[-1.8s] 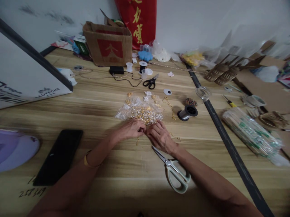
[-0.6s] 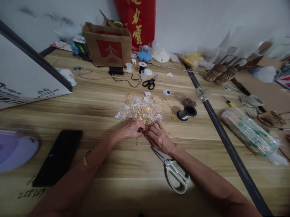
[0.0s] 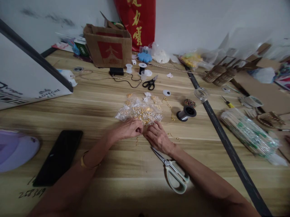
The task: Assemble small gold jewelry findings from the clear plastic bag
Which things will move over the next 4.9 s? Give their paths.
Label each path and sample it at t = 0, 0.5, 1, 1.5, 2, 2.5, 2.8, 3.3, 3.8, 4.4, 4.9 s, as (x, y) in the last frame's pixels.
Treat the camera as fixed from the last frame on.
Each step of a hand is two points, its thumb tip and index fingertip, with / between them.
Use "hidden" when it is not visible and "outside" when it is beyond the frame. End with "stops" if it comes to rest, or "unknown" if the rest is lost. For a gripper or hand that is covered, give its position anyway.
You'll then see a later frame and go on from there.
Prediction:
left hand: (140, 133)/(140, 135) (142, 133)/(141, 136) (141, 133)/(140, 136) (143, 134)/(141, 136) (142, 118)/(143, 120) (141, 119)/(143, 121) (142, 122)/(143, 123) (143, 123)/(144, 122) (144, 122)/(145, 123) (145, 122)/(145, 124) (141, 116)/(144, 117)
right hand: (146, 136)/(146, 138) (146, 136)/(145, 137) (147, 135)/(146, 137) (148, 135)/(148, 137) (155, 129)/(153, 131) (159, 125)/(158, 127) stops

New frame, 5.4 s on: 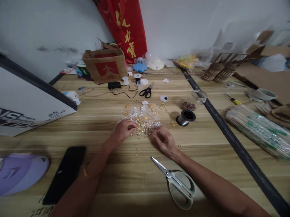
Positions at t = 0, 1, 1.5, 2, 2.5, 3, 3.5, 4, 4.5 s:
left hand: (135, 128)/(136, 129) (146, 138)/(148, 140) (142, 131)/(145, 131) (140, 130)/(142, 130) (139, 129)/(140, 130) (140, 130)/(140, 131) (140, 130)/(141, 132) (140, 129)/(141, 131) (140, 128)/(141, 129)

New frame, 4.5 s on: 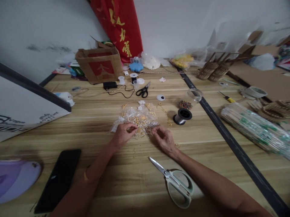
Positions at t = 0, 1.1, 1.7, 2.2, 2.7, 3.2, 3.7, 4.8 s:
right hand: (153, 132)/(153, 134) (153, 132)/(153, 134) (153, 133)/(153, 135) (153, 134)/(153, 136) (153, 135)/(153, 136) (154, 134)/(153, 136) (158, 128)/(159, 129) (162, 123)/(163, 125)

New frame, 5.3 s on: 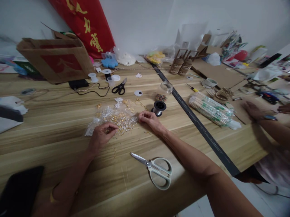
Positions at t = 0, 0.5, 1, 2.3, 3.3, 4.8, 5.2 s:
left hand: (118, 129)/(118, 129) (118, 130)/(120, 132) (118, 130)/(120, 132) (137, 144)/(145, 135) (141, 143)/(144, 135) (142, 149)/(148, 137) (142, 155)/(143, 147)
right hand: (139, 117)/(141, 119) (140, 115)/(141, 118) (142, 114)/(144, 115) (139, 116)/(140, 118) (139, 116)/(140, 118) (124, 145)/(122, 143) (127, 139)/(126, 141)

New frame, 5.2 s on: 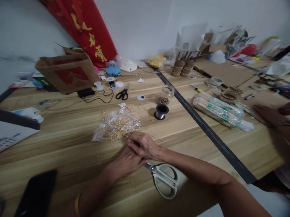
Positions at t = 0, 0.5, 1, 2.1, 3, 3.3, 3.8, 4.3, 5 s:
left hand: (146, 160)/(147, 151) (143, 170)/(143, 150) (121, 158)/(123, 161) (111, 128)/(112, 130) (114, 137)/(114, 140) (114, 136)/(114, 140) (113, 139)/(112, 143) (113, 138)/(112, 143) (115, 137)/(115, 141)
right hand: (131, 144)/(129, 146) (132, 140)/(131, 141) (128, 155)/(128, 156) stops

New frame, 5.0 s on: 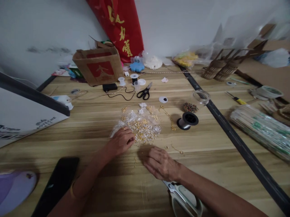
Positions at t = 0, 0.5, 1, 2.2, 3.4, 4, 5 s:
left hand: (134, 139)/(133, 143) (131, 137)/(132, 140) (128, 139)/(131, 141) (132, 135)/(133, 135) (137, 137)/(134, 136) (137, 137)/(137, 134) (133, 137)/(133, 136)

